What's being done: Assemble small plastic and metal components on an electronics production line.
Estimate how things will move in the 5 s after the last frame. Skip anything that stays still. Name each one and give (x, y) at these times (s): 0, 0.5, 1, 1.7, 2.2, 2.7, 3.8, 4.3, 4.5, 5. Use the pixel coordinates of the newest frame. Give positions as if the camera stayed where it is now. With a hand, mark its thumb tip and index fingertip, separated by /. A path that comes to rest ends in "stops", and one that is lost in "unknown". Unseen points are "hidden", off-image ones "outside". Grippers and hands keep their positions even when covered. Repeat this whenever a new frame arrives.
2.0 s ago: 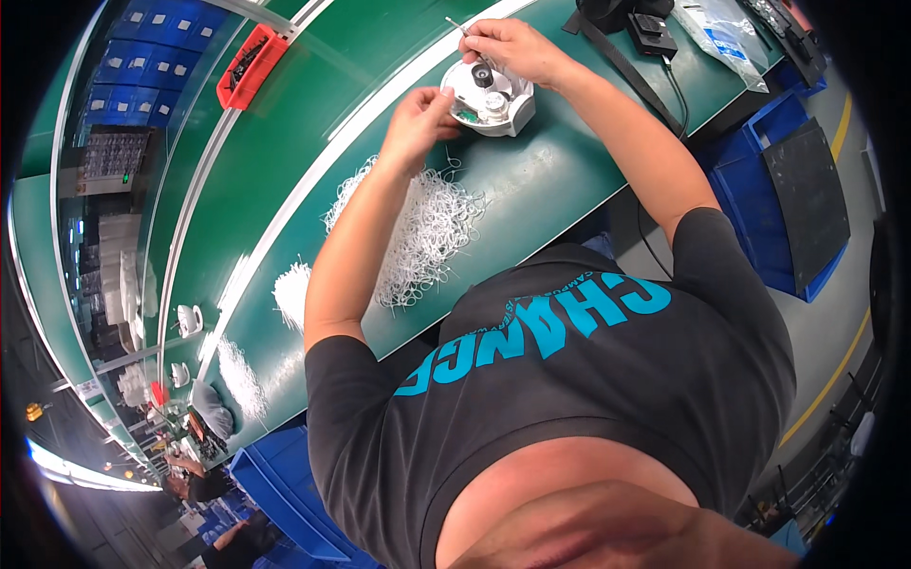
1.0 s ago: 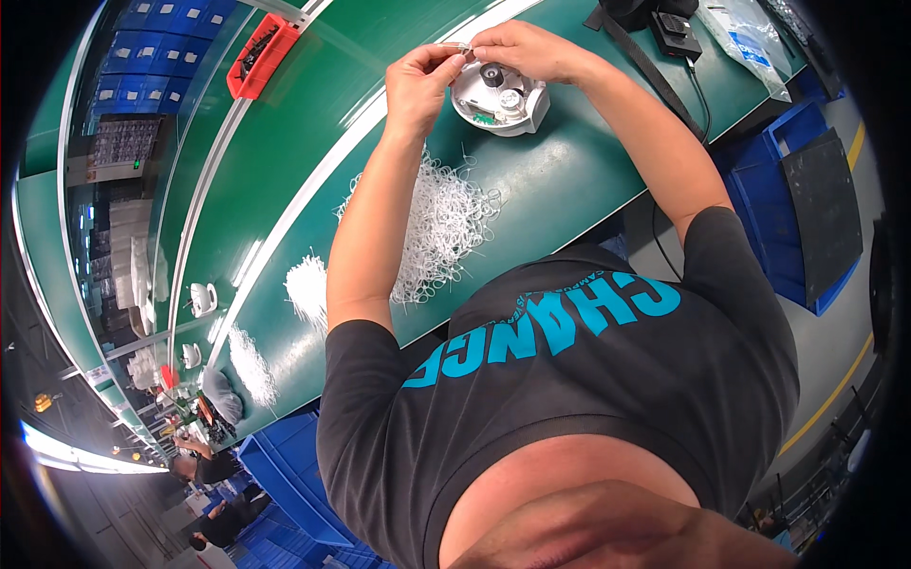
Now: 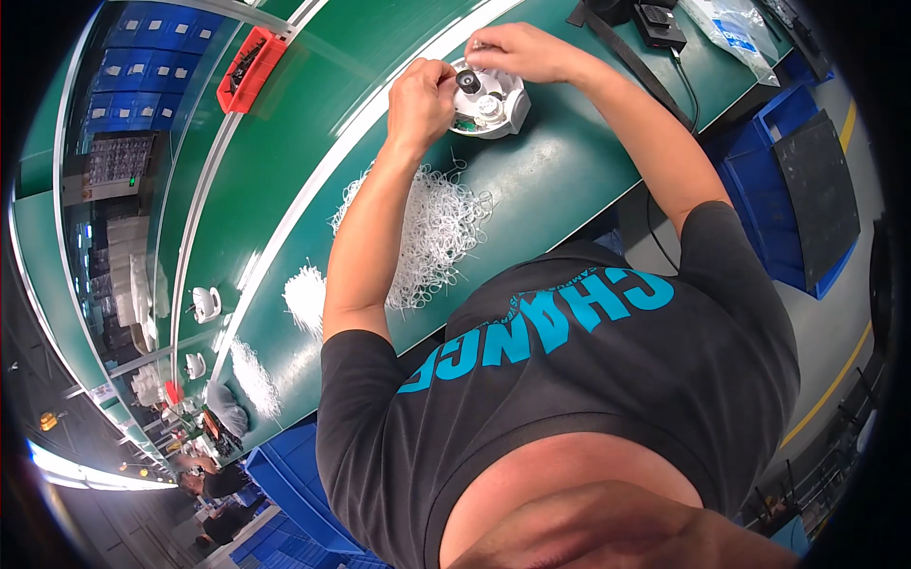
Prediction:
white round plastic housing with wires: (485, 98) (478, 104) (425, 54) hidden hidden (343, 33) stops
white round plastic housing with wires: (206, 303) (206, 303) (206, 303) (206, 303) (206, 303) (206, 303) (206, 303) (206, 303) (171, 323) (315, 151)
left hand: (453, 79)/(450, 77) (444, 80)/(438, 77) (394, 61)/(402, 62) (445, 131)/(437, 124) (456, 158)/(454, 151) (377, 130)/(375, 128) (218, 278)/(221, 277) (218, 243)/(233, 242) (230, 236)/(237, 234) (307, 128)/(311, 132)
right hand: (473, 57)/(473, 60) (479, 72)/(480, 65) (493, 42)/(495, 37) (492, 37)/(496, 35) (492, 43)/(495, 41) (501, 42)/(501, 40) (504, 47)/(508, 44) (507, 46)/(511, 42) (500, 49)/(504, 44) (403, 74)/(396, 62)

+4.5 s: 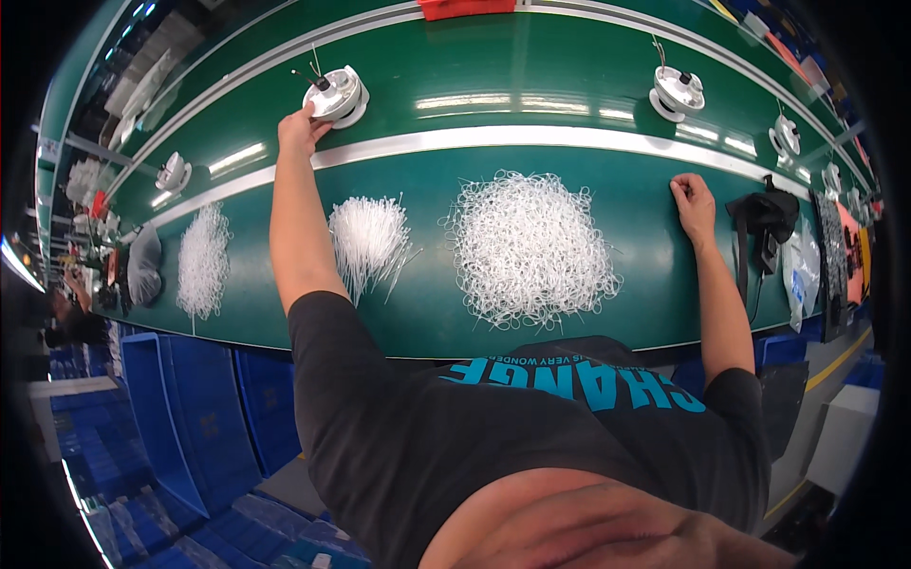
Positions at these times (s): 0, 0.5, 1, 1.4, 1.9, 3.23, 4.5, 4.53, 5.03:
white round plastic housing with wires: (336, 97) (633, 154) (708, 255) (708, 251) (709, 254) (695, 248) (589, 77) (591, 76) hidden
white looped cable tie: hidden hidden hidden (647, 154) (662, 167) hidden hidden hidden hidden
left hand: (311, 103)/(315, 107) (544, 99)/(535, 103) (653, 198)/(639, 195) (646, 156)/(643, 152) (663, 174)/(659, 161) (653, 198)/(652, 195) (558, 69)/(557, 73) (562, 69)/(559, 75) (601, 241)/(605, 225)
right hand: (676, 182)/(679, 181) (648, 150)/(640, 133) (673, 182)/(664, 179) (669, 181)/(658, 166) (668, 186)/(659, 183) (681, 205)/(674, 199) (679, 188)/(677, 184) stops

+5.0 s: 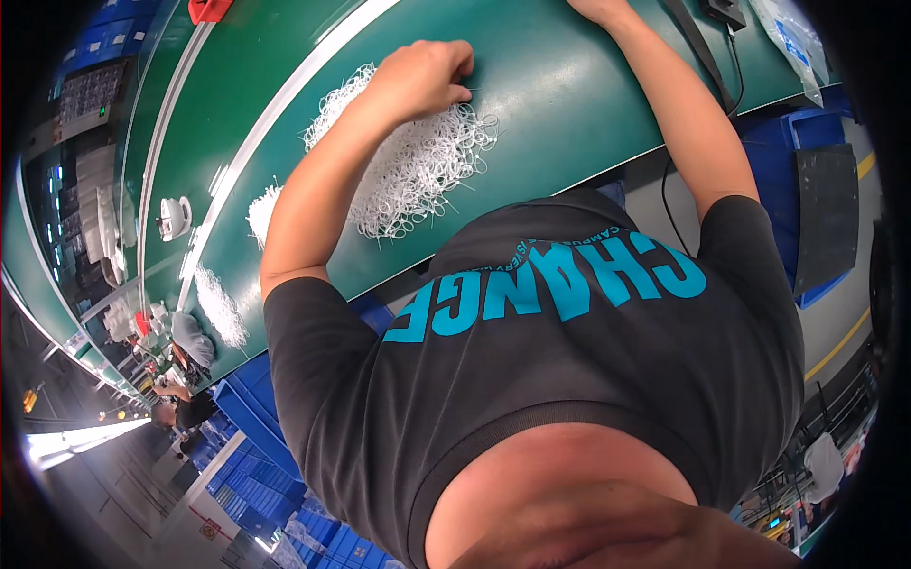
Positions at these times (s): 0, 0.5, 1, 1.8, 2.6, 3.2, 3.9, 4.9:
white round plastic housing with wires: (174, 218) (174, 218) (174, 218) (174, 218) (174, 218) (189, 170) (202, 127) (525, 31)
white looped cable tie: hidden hidden (394, 26) (400, 64) hidden hidden hidden (482, 40)
left hand: (460, 88)/(455, 69) (455, 46)/(454, 39) (378, 13)/(386, 15) (392, 78)/(391, 72) (177, 208)/(176, 206) (177, 182)/(192, 175) (208, 127)/(211, 132) (474, 26)/(458, 31)
right hand: outside outside (442, 16)/outside (392, 51)/(396, 45) outside (486, 2)/outside outside outside

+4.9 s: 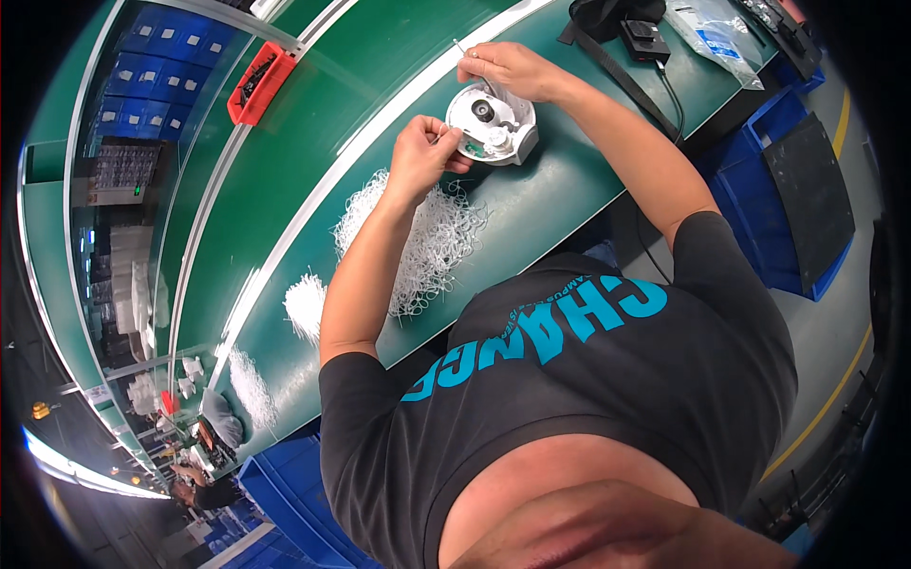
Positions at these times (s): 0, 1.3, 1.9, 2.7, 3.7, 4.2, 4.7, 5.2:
white round plastic housing with wires: (491, 124) (487, 125) (486, 127) (490, 131) (353, 77) (312, 85) stops
white looped cable tie: (467, 138) (442, 85) (461, 93) (462, 89) hidden hidden hidden hidden
left hand: (458, 128)/(448, 133) (442, 90)/(437, 86) (457, 98)/(451, 100) (454, 107)/(451, 108) (335, 89)/(345, 92) (243, 94)/(242, 67) (202, 458)/(134, 379) (176, 412)/(140, 347)
right hand: (462, 63)/(466, 73) (456, 91)/(460, 94) (454, 81)/(454, 82) (478, 103)/(480, 96) (485, 70)/(487, 66) (491, 74)/(493, 72) (494, 79)/(501, 80) (499, 75)/(501, 74)

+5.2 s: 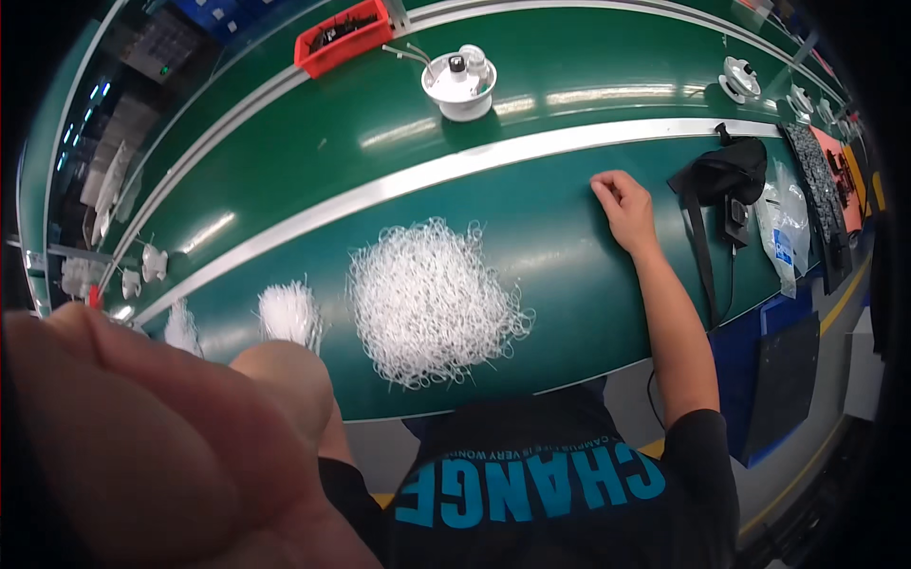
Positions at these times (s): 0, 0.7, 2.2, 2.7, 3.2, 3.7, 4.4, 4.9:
white round plastic housing with wires: (154, 262) (154, 262) (154, 262) (154, 262) (154, 262) (154, 262) (154, 262) (170, 250)
white looped cable tie: hidden hidden hidden hidden (521, 250) (383, 246) hidden hidden
left hand: outside/(145, 528) outside/(231, 567) (515, 284)/(511, 275) (513, 281)/(514, 272) (521, 263)/(510, 250) (377, 256)/(381, 250) (208, 233)/(216, 227) (187, 232)/(204, 231)

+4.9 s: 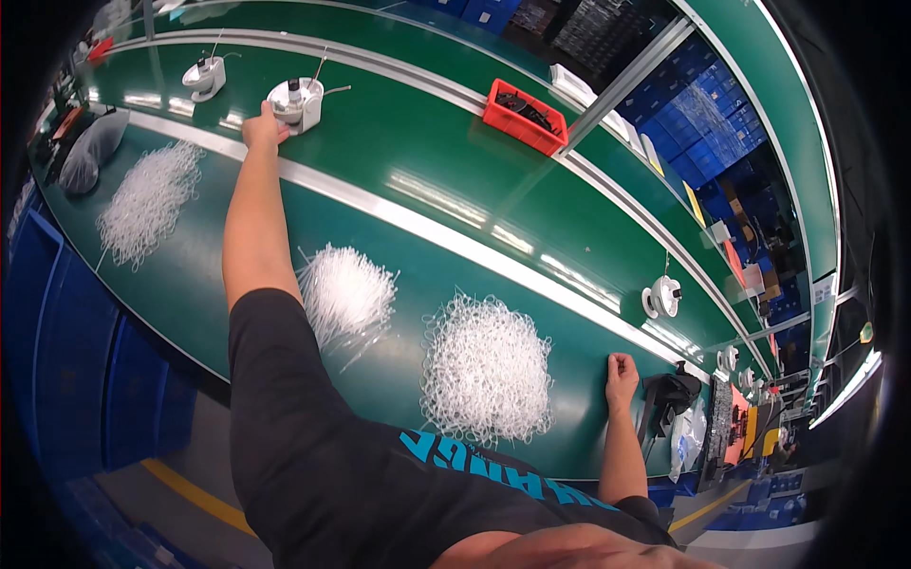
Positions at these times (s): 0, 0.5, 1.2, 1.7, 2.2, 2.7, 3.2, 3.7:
white round plastic housing with wires: (296, 104) (383, 107) (610, 342) (608, 371) (618, 381) (617, 381) (621, 383) (613, 380)
white looped cable tie: hidden hidden hidden hidden (597, 324) (624, 333) (616, 341) hidden
left hand: (267, 100)/(276, 117) (363, 121)/(356, 111) (569, 332)/(566, 307) (576, 361)/(571, 341) (597, 327)/(595, 319) (623, 334)/(624, 325) (614, 344)/(612, 341) (597, 349)/(603, 348)
right hand: (614, 358)/(614, 361) (614, 338)/(608, 337) (633, 332)/(630, 329) (626, 344)/(617, 336) (629, 342)/(619, 338) (620, 345)/(611, 340) (623, 348)/(615, 343) (631, 340)/(620, 338)

